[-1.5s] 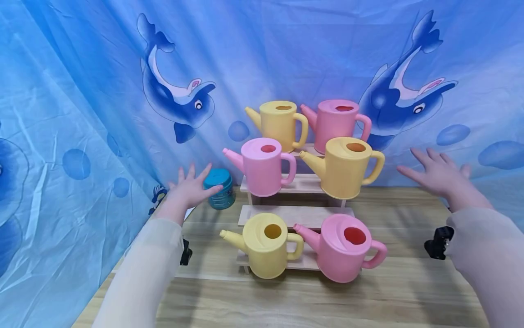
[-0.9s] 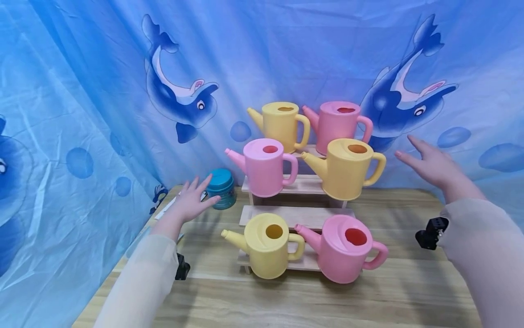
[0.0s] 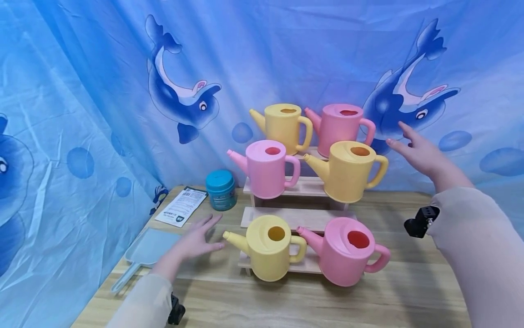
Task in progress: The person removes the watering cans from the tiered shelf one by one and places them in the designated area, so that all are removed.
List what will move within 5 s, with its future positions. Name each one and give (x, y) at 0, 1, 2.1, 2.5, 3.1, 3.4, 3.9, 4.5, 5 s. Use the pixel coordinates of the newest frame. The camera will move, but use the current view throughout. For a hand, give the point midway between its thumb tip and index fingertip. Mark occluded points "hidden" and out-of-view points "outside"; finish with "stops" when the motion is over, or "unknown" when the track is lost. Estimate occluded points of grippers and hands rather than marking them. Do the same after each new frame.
dark pink watering can: (341, 127) (341, 127) (341, 127) (340, 127) (344, 126) (345, 125) (352, 125) (392, 136) (401, 169)
left hand: (217, 231) (236, 255) stops
right hand: (392, 129) (392, 121) (368, 111) (360, 107) (360, 106) (362, 105) (372, 103) (417, 112) (423, 153)

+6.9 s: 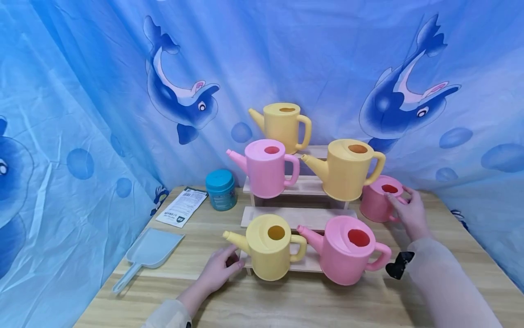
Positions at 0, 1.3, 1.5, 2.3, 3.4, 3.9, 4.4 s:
yellow watering can: (281, 127) (281, 127) (281, 127) (280, 127) (293, 129) (304, 128) (320, 127)
right hand: (397, 192) (348, 99) (325, 97) (288, 104) (297, 104) (309, 101) (328, 98)

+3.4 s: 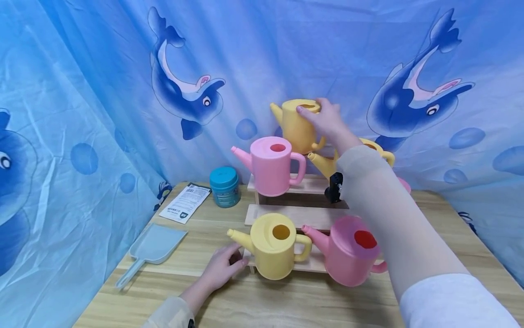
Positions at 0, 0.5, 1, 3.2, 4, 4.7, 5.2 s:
yellow watering can: (300, 126) (311, 125) (328, 123) (451, 179) (439, 209) (436, 200) (437, 200)
right hand: (304, 100) (317, 97) (337, 94) (479, 161) (456, 196) stops

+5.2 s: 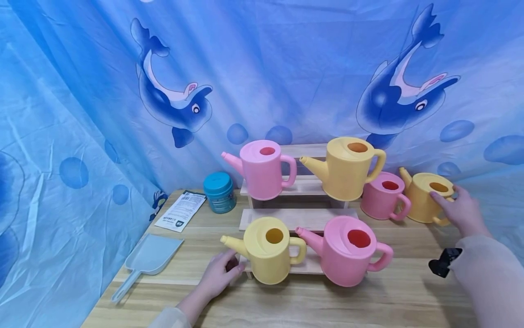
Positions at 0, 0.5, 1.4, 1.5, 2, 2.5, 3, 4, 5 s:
golden yellow watering can: (347, 169) (347, 169) (347, 169) (347, 169) (348, 168) (367, 171) (394, 176) (398, 213) (389, 222)
right hand: (448, 191) (438, 174) (370, 143) (366, 144) (364, 146) (386, 149) (420, 156) (423, 199) (408, 214)

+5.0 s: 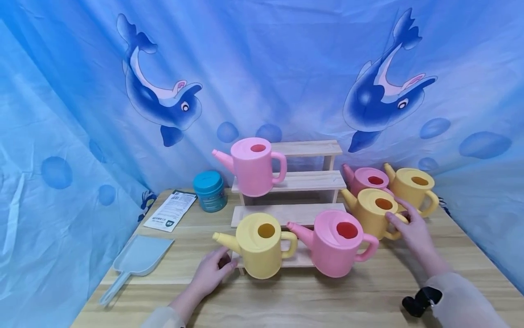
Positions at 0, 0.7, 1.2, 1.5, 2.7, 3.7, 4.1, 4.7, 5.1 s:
light pink watering can: (252, 167) (252, 167) (252, 167) (252, 167) (253, 167) (295, 164) (317, 164) (356, 163) (395, 163)
right hand: (392, 207) (397, 179) (347, 153) (317, 144) (257, 148) (300, 143) (325, 142) (372, 141) (414, 144)

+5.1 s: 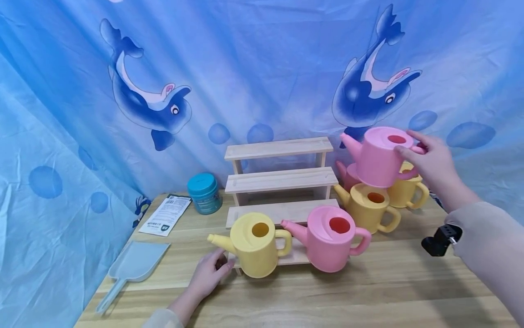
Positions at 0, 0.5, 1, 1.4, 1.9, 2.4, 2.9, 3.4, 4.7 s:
light pink watering can: (382, 158) (415, 172) (424, 191) (419, 211) stops
right hand: (401, 138) (440, 154) (450, 177) (442, 200) (440, 204) (435, 185) (371, 178) (333, 201) (340, 223)

